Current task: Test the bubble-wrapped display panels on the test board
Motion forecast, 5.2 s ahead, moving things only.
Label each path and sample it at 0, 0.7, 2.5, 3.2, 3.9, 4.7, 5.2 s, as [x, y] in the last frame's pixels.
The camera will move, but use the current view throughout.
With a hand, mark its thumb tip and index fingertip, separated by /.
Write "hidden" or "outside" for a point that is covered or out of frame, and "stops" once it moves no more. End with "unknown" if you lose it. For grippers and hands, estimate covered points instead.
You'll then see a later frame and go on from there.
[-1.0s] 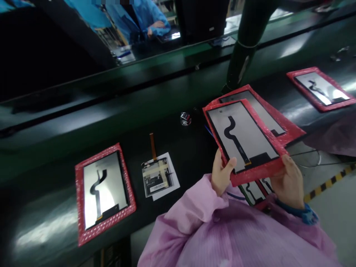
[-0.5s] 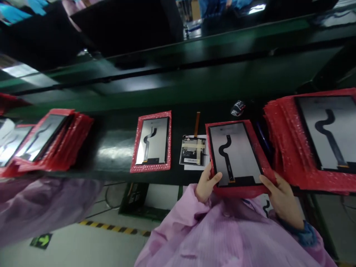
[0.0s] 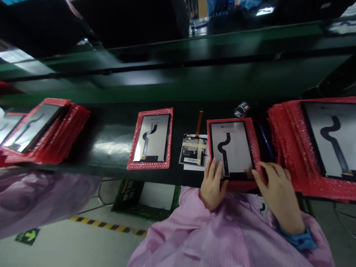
silver-backed display panel: [231, 150] [228, 149] [231, 142] stops
blue marker pen: [266, 141] hidden hidden [250, 139] [250, 158] [250, 171] [348, 201]
blue marker cap: hidden hidden hidden [231, 152] [207, 143] [213, 143] [210, 145]
left hand: [225, 179]/[223, 162] [224, 178]/[223, 163] [201, 125]/[195, 110] [228, 156]/[224, 163] [205, 146]/[202, 154] [212, 145]/[217, 145] [208, 147]/[213, 147]
right hand: [256, 171]/[258, 163] [241, 114]/[241, 104] [263, 135]/[264, 126] [236, 143]/[238, 145] unknown

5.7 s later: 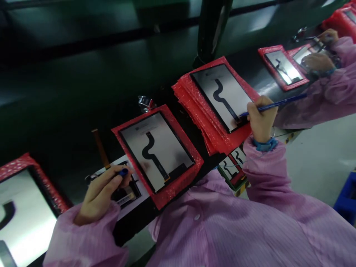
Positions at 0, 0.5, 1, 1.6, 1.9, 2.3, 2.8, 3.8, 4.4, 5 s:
black curved flex cable: [149, 156] [149, 156] [149, 156] [149, 156] [149, 156] [149, 156] [149, 156] [137, 160] [148, 171] [152, 171]
blue marker pen: [273, 105] [291, 126] [166, 156] [160, 163] [173, 129] [181, 120] stops
blue marker cap: [122, 173] [134, 176] [135, 177] [140, 181] [155, 152] hidden hidden hidden hidden hidden
orange ribbon cable: [101, 148] [101, 148] [101, 148] [101, 148] [101, 148] [101, 148] [89, 152] [93, 160] [127, 164] hidden
left hand: [124, 175]/[129, 173] [132, 180]/[142, 167] [129, 184]/[143, 182] [138, 186]/[149, 188] [128, 168]/[137, 162] [110, 159]/[94, 146] [98, 155]/[83, 143] [87, 163]/[108, 170] [123, 167]/[124, 176] [127, 169]/[130, 178]
right hand: [247, 102]/[254, 113] [261, 115]/[261, 126] [140, 162]/[144, 170] [130, 181]/[128, 181] [151, 139]/[147, 134] [154, 146]/[147, 125] [153, 163]/[139, 138] [135, 141]/[137, 157] [132, 166]/[140, 170] [134, 166]/[141, 168]

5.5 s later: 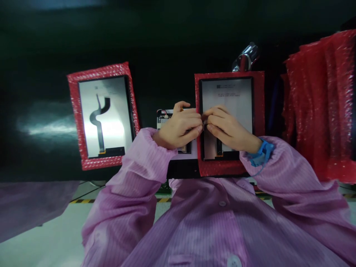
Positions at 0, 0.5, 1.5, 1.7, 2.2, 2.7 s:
black curved flex cable: [218, 141] [218, 141] [219, 145] [219, 145] [220, 146] [220, 125]
left hand: [201, 126]/[194, 135] [199, 125]/[194, 133] [204, 131]/[195, 133] [203, 130]/[194, 134] [202, 126]/[195, 127] [186, 154]/[186, 144]
right hand: [207, 126]/[207, 132] [207, 127]/[208, 132] [205, 135]/[206, 136] [207, 134]/[206, 135] [206, 131]/[203, 131] [228, 109]/[226, 94]

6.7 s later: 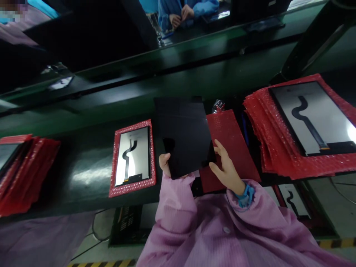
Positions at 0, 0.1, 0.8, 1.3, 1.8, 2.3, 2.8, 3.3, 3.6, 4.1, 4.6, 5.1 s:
silver-backed display panel: [184, 136] [185, 136] [184, 139] [204, 145] [206, 149] [202, 147] [201, 144] [201, 143] [203, 145] [230, 139] [229, 139] [221, 142]
left hand: [167, 149]/[185, 141] [166, 149]/[181, 144] [169, 149]/[178, 139] [187, 161]/[187, 145] [190, 171]/[189, 161] [191, 173]/[191, 161] [191, 173]/[191, 162] [191, 173]/[191, 161] [200, 181]/[200, 166] [203, 182]/[207, 172] [201, 181]/[206, 169] [201, 180]/[205, 167]
right hand: [211, 161]/[215, 139] [211, 163]/[212, 141] [204, 170]/[213, 142] [208, 176]/[212, 153] [207, 176]/[213, 152] [206, 178]/[212, 152] [205, 178]/[212, 152] [205, 178]/[211, 152] [207, 177]/[213, 152] [233, 170]/[230, 162] [240, 168]/[238, 165] [229, 163]/[230, 164]

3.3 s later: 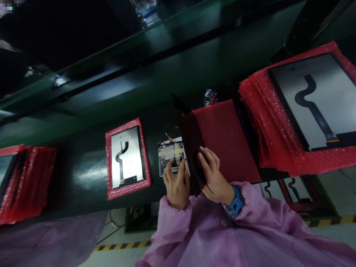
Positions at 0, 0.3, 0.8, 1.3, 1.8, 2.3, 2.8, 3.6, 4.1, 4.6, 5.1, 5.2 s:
silver-backed display panel: [190, 143] [193, 144] [223, 135] [222, 136] [213, 139] [207, 138] stops
black curved flex cable: hidden hidden [208, 146] [206, 147] [202, 144] [197, 146] [204, 151] [203, 150] [201, 149] [194, 142] [199, 141] [199, 141]
orange ribbon cable: [168, 131] [168, 131] [168, 131] [168, 131] [168, 131] [178, 133] [188, 139] [189, 139] [188, 137] [180, 128] [170, 126] [170, 126]
left hand: [185, 172]/[184, 160] [194, 180]/[192, 166] [198, 181]/[201, 171] [196, 180]/[199, 168] [195, 179]/[198, 167] [170, 134]/[176, 133] [184, 139]/[186, 142] [185, 139]/[185, 143] [185, 137]/[185, 141] [171, 127]/[175, 128] [211, 170]/[211, 167] [212, 171]/[212, 167]
right hand: [197, 180]/[199, 154] [198, 179]/[202, 154] [227, 168]/[224, 160] [233, 169]/[232, 164] [222, 163]/[223, 162] [219, 169]/[213, 169] [191, 142]/[192, 144] [189, 141]/[192, 143] [188, 140]/[192, 143] [192, 124]/[194, 135] [200, 118]/[199, 121] [201, 118]/[200, 122]

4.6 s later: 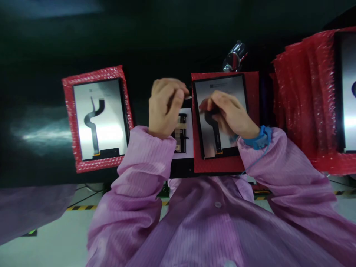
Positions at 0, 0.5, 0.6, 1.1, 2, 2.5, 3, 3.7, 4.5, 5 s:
black curved flex cable: [210, 119] [211, 119] [212, 119] [209, 118] [210, 110] [199, 110] [211, 110] [206, 123] [210, 116] [210, 117]
orange ribbon cable: [186, 97] [173, 92] stops
left hand: [182, 90]/[183, 94] [219, 156]/[220, 152] [219, 156]/[219, 152] [215, 151]/[217, 151] [207, 143]/[203, 139] [208, 144]/[208, 148] [214, 162]/[219, 155] [214, 164]/[221, 156] [214, 164]/[218, 156] [213, 163]/[219, 150]
right hand: [214, 93]/[210, 109] [223, 87]/[218, 91] [224, 87]/[219, 93] [212, 106]/[213, 99] [223, 95]/[231, 71] [206, 134]/[215, 134] [218, 139]/[222, 132] [218, 142]/[218, 139] [217, 143]/[223, 146] [222, 140]/[220, 137]

